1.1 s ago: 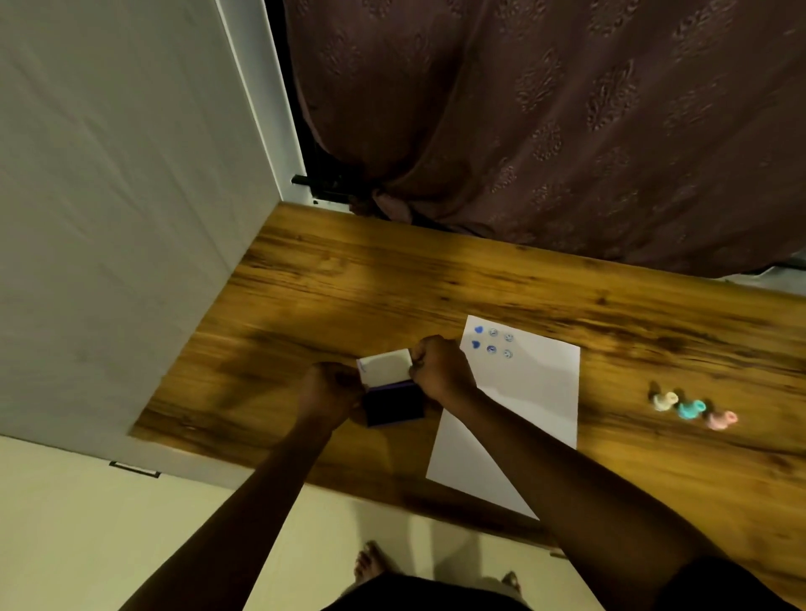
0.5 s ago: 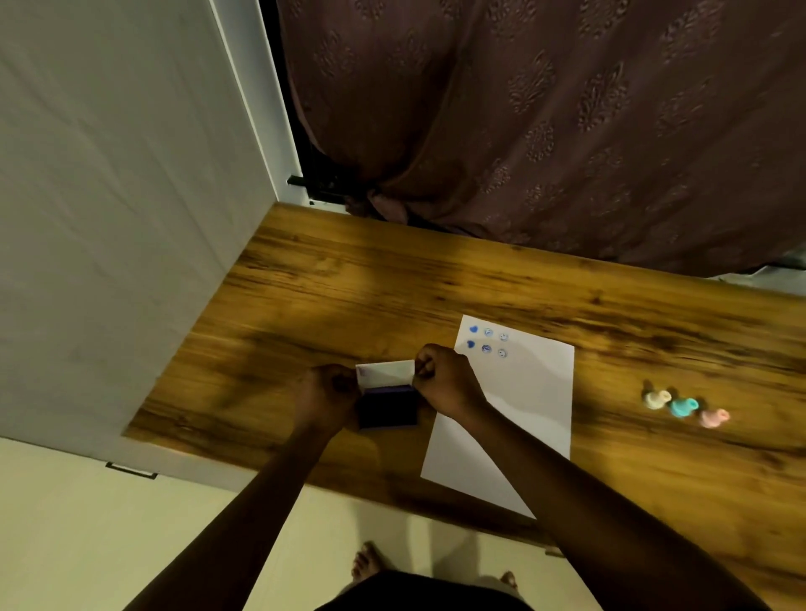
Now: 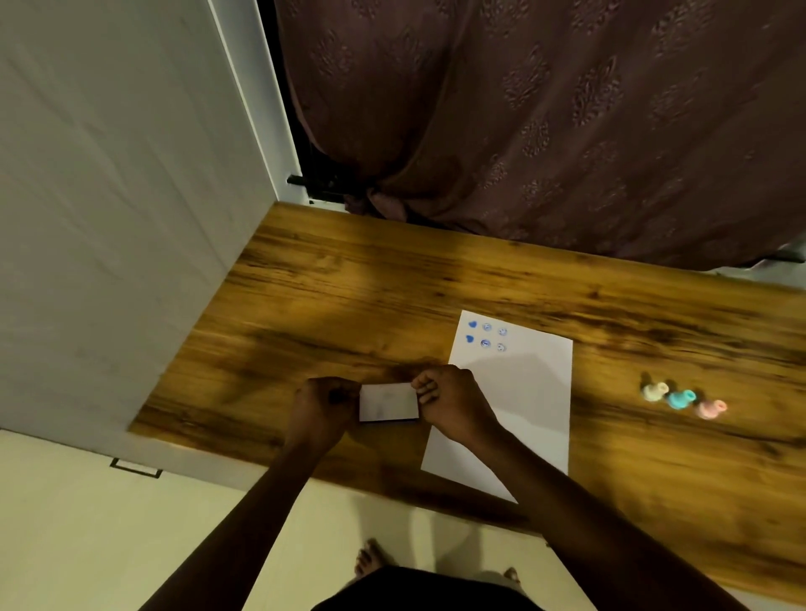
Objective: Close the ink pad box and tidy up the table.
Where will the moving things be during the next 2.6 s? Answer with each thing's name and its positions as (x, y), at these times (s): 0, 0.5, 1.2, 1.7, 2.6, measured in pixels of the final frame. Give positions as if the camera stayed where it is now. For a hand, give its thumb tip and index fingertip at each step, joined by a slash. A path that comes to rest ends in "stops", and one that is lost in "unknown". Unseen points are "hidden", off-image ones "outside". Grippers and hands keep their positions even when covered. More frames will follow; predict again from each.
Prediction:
ink pad box with white lid: (388, 403) (388, 405) (423, 388) (562, 403) (661, 442)
left hand: (351, 397)/(362, 394) (364, 411)/(361, 399) (400, 394)/(395, 380) (533, 405)/(527, 377) (638, 434)/(620, 417)
right hand: (420, 405)/(415, 387) (406, 402)/(413, 391) (445, 390)/(454, 372) (593, 416)/(596, 396) (698, 454)/(694, 444)

